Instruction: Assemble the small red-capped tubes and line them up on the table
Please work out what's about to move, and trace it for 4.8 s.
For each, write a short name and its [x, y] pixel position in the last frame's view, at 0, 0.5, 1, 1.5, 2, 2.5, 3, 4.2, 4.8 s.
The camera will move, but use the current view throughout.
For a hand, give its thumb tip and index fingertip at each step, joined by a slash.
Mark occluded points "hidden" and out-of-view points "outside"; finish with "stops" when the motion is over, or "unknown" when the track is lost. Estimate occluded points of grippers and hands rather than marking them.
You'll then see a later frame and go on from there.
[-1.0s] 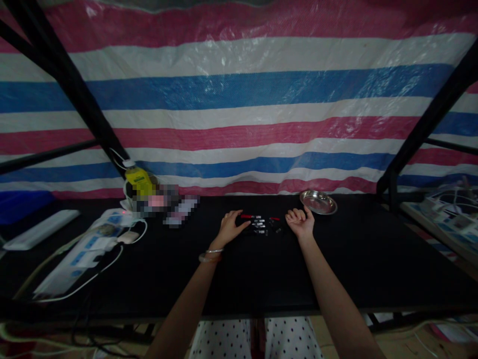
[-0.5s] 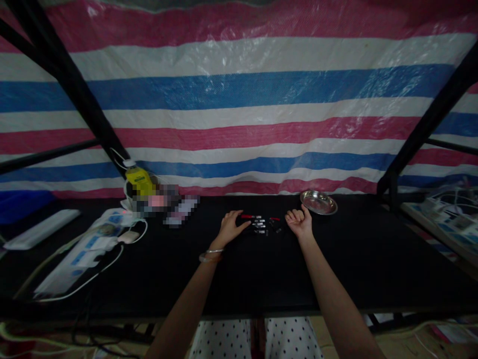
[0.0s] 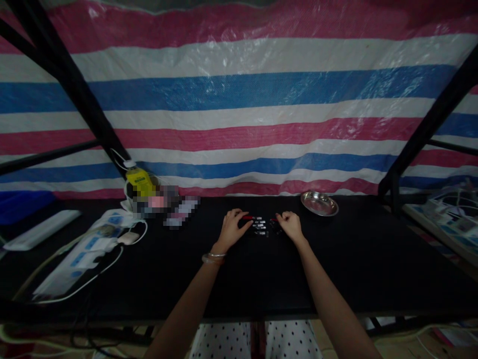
left hand: [251, 223]/[249, 213] [260, 237]/[258, 222] [262, 233]/[262, 231] [252, 221]/[255, 215] [253, 222]/[258, 218] [256, 225]/[260, 219] [260, 227]/[262, 221] [244, 215]/[242, 228] [241, 215]/[237, 227]
right hand: [277, 214]/[286, 224] [271, 228]/[275, 228] [271, 218]/[273, 221] [267, 220]/[268, 221] [266, 220]/[267, 221] [263, 222]/[263, 222] [262, 223]/[259, 218] [257, 228]/[255, 223] [259, 233]/[257, 230]

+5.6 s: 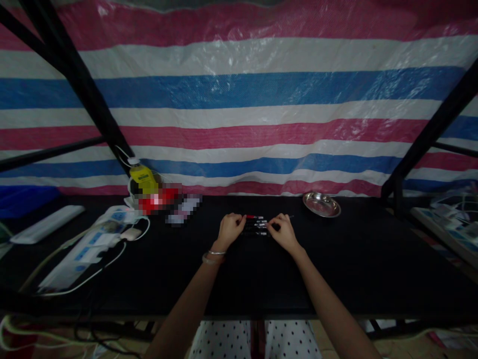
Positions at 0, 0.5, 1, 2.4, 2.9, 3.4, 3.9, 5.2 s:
left hand: [245, 216]/[241, 228] [248, 218]/[245, 227] [245, 213]/[243, 221] [250, 225]/[252, 225] [252, 229]/[253, 227] [258, 227]/[257, 222] [261, 227]/[266, 222] [260, 225]/[263, 223]
right hand: [267, 224]/[267, 227] [267, 225]/[266, 228] [266, 221]/[265, 220] [280, 232]/[280, 225] [275, 231]/[276, 230] [273, 224]/[273, 224] [265, 225]/[264, 225] [264, 226]/[261, 225]

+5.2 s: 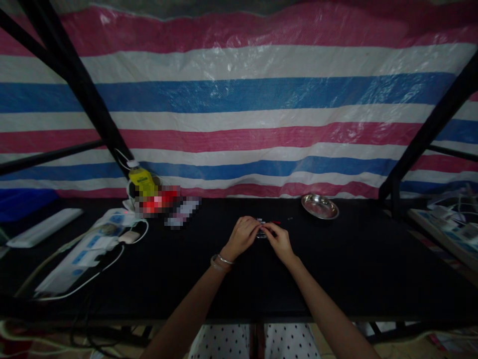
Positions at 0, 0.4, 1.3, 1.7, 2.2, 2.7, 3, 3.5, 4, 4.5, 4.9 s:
black pen with white label: [260, 226] [261, 225] [258, 231] [258, 231] [258, 231] [257, 227] [255, 225] [257, 218] [255, 215] [257, 219] [256, 219]
left hand: [259, 228]/[262, 226] [258, 227]/[262, 224] [246, 218]/[246, 219] [249, 222]/[246, 225] [248, 221]/[245, 225] [248, 221]/[244, 223] [244, 215]/[242, 217] [245, 218]/[249, 210] stops

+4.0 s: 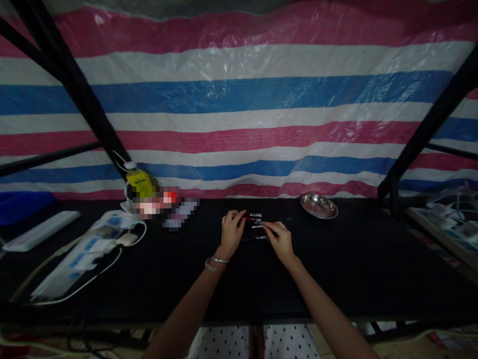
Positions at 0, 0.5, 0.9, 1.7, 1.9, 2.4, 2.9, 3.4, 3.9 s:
black pen with white label: [254, 215] [256, 219] [255, 220] [256, 220] [259, 221] [248, 214] [255, 222] [255, 228] [257, 230]
left hand: [243, 218]/[246, 211] [243, 219]/[246, 212] [242, 219]/[247, 211] [245, 220]/[248, 214] [252, 225]/[255, 219] [251, 220]/[252, 219] [255, 227]/[255, 223] [255, 232]/[252, 231] [258, 240]/[253, 231]
right hand: [265, 227]/[260, 223] [268, 225]/[264, 220] [267, 226]/[262, 222] [267, 226]/[262, 222] [272, 225]/[265, 217] [268, 226]/[266, 214] [268, 225]/[267, 213] [264, 228]/[261, 224] [264, 231]/[262, 229]

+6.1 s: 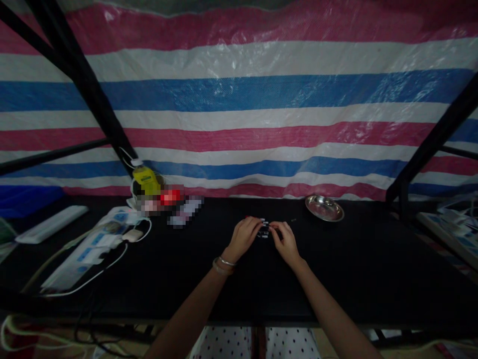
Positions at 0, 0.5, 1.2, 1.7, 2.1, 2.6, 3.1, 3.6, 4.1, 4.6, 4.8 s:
black pen with white label: [260, 226] [260, 226] [260, 226] [260, 226] [258, 221] [259, 221] [259, 219] [265, 221] [269, 224] [267, 222] [262, 224]
left hand: [261, 226]/[263, 223] [261, 226]/[262, 225] [247, 216]/[251, 216] [246, 217]/[248, 217] [242, 217]/[246, 209] [244, 219]/[251, 215] [245, 219]/[251, 215] [255, 223]/[259, 219] [264, 228]/[266, 222] [250, 218]/[256, 218] [247, 218]/[252, 216]

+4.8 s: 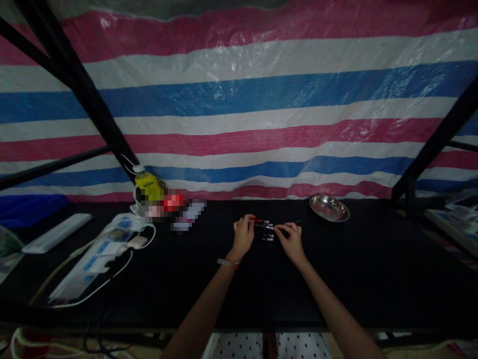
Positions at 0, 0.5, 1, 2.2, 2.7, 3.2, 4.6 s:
left hand: [252, 221]/[256, 219] [250, 226]/[255, 223] [249, 228]/[254, 223] [281, 236]/[285, 227] [282, 237]/[285, 231] [285, 240]/[287, 233] [283, 236]/[286, 235]
right hand: [276, 228]/[275, 228] [275, 230]/[273, 229] [274, 231]/[273, 229] [296, 239]/[293, 236] [298, 217]/[295, 215] [295, 229]/[292, 229] [287, 231]/[288, 230]

